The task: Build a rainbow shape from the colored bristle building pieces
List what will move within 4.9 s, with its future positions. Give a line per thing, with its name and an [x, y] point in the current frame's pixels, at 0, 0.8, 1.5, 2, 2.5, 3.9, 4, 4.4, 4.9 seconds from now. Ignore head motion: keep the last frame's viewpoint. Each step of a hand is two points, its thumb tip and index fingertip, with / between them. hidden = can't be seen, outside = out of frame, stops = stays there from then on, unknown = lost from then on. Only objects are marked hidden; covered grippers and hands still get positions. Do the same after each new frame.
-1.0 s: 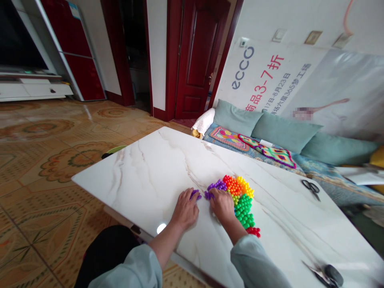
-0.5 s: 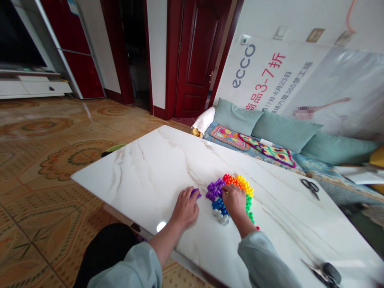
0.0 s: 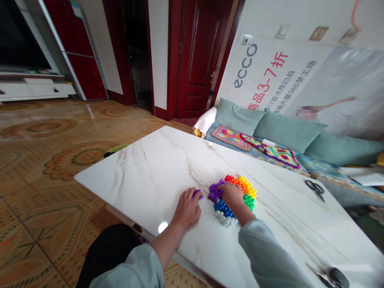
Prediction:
small purple building piece: [197, 194] [197, 202] [201, 199] [210, 197] hidden hidden hidden hidden hidden
left hand: [197, 207]/[202, 193] [196, 201]/[198, 191] [191, 202]/[199, 193] [191, 204]/[199, 191] [191, 203]/[198, 192] [207, 203]/[212, 197] [208, 204]/[212, 197] [209, 185]/[206, 177] [215, 187]/[213, 180]
right hand: [225, 193]/[219, 190] [201, 203]/[199, 203] [207, 203]/[204, 200] [214, 199]/[214, 200] [203, 234]/[204, 228] [211, 251]/[206, 232] stops

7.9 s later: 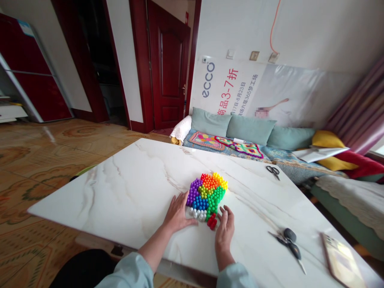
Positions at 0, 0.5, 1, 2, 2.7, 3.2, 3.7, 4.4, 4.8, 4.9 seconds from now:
pile of colored building pieces: [206, 197] [206, 196] [206, 196] [204, 195] [186, 196] [169, 190] [168, 184] [167, 183] [163, 183] [161, 183]
left hand: [196, 221]/[189, 192] [151, 190]/[155, 185] [176, 173]/[183, 170] [199, 172]/[203, 170] [187, 174]/[189, 170] [157, 166]/[157, 161] [169, 232]/[174, 206] [161, 212]/[161, 191] [161, 209]/[161, 191] [157, 204]/[156, 189]
right hand: [227, 212]/[226, 207] [266, 234]/[248, 214] [254, 201]/[243, 191] [223, 176]/[217, 175] [194, 174]/[195, 170] [182, 175]/[186, 169] [165, 225]/[172, 205] [183, 164]/[183, 163] [165, 199]/[171, 185] [168, 194]/[171, 185]

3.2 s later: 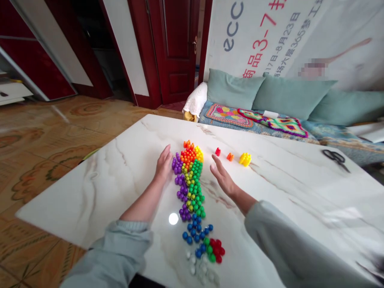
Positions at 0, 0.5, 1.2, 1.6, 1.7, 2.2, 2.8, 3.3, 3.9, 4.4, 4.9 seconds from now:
pile of colored building pieces: [192, 188] [189, 179] [187, 175] [182, 176] [180, 177] [180, 177] [179, 179] [203, 190] [220, 200] [218, 196] [218, 202]
left hand: [172, 154]/[171, 146] [200, 257]/[205, 220] [184, 219]/[182, 193] [184, 217]/[181, 193] [178, 211]/[175, 190] [173, 211]/[170, 191] [153, 167]/[150, 159] [205, 162]/[199, 154] [196, 137]/[194, 134] [224, 152]/[226, 148] unknown
right hand: [211, 169]/[213, 158] [191, 240]/[198, 211] [208, 150]/[206, 148] [188, 202]/[194, 181] [192, 196]/[194, 182] [191, 217]/[199, 200] [203, 159]/[209, 151] [209, 164]/[212, 155] [247, 163]/[246, 161] [222, 155]/[222, 146] [258, 179]/[252, 171]

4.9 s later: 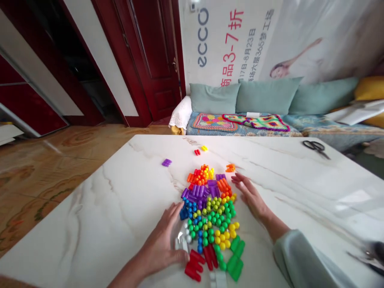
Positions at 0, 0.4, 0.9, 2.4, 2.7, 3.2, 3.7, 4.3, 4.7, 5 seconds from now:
pile of colored building pieces: [209, 213] [206, 201] [206, 205] [199, 198] [197, 198] [198, 200] [199, 201] [199, 203] [199, 202] [202, 199]
green building piece: hidden hidden hidden hidden hidden [207, 186] [209, 156] hidden hidden hidden
right hand: [240, 183]/[235, 175] [221, 196]/[225, 185] [216, 265]/[219, 211] [213, 209]/[207, 190] [206, 195]/[203, 184] [207, 190]/[207, 179] [207, 162]/[208, 159] [202, 190]/[195, 174] [203, 192]/[199, 178] [231, 209]/[235, 190]

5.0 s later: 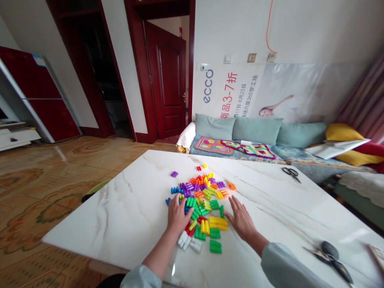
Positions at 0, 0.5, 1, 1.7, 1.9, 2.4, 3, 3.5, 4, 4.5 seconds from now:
purple building piece: [175, 174] [175, 174] [175, 174] [175, 174] [175, 174] [175, 174] [175, 174] [175, 174] [175, 174] [185, 179]
red building piece: [199, 168] [199, 168] [199, 168] [199, 168] [199, 168] [199, 168] [199, 168] [199, 167] [199, 180] hidden
yellow building piece: [205, 166] [205, 166] [205, 166] [205, 166] [205, 166] [205, 166] [205, 166] [205, 165] [207, 182] hidden
left hand: [191, 207]/[187, 200] [189, 206]/[187, 197] [206, 181]/[209, 175] [211, 184]/[209, 180] [209, 179]/[208, 178] [207, 175]/[205, 179] [208, 178]/[210, 179] [204, 172]/[205, 164] [206, 171]/[205, 176] [187, 174]/[186, 178]
right hand: [223, 209]/[227, 197] [229, 215]/[229, 202] [228, 220]/[229, 205] stops

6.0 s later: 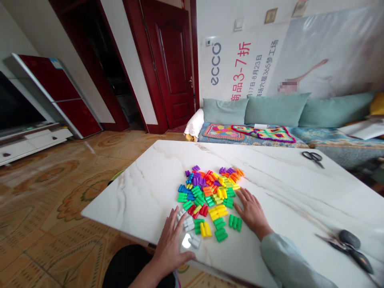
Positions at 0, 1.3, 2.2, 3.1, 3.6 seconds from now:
left hand: [192, 252]/[185, 214] [213, 236]/[212, 226] [191, 202]/[188, 188] [186, 200]/[180, 189] [185, 200]/[180, 189]
right hand: [235, 203]/[237, 191] [235, 203]/[237, 192] [236, 203]/[237, 192] [234, 174]/[241, 169] [234, 175]/[239, 175]

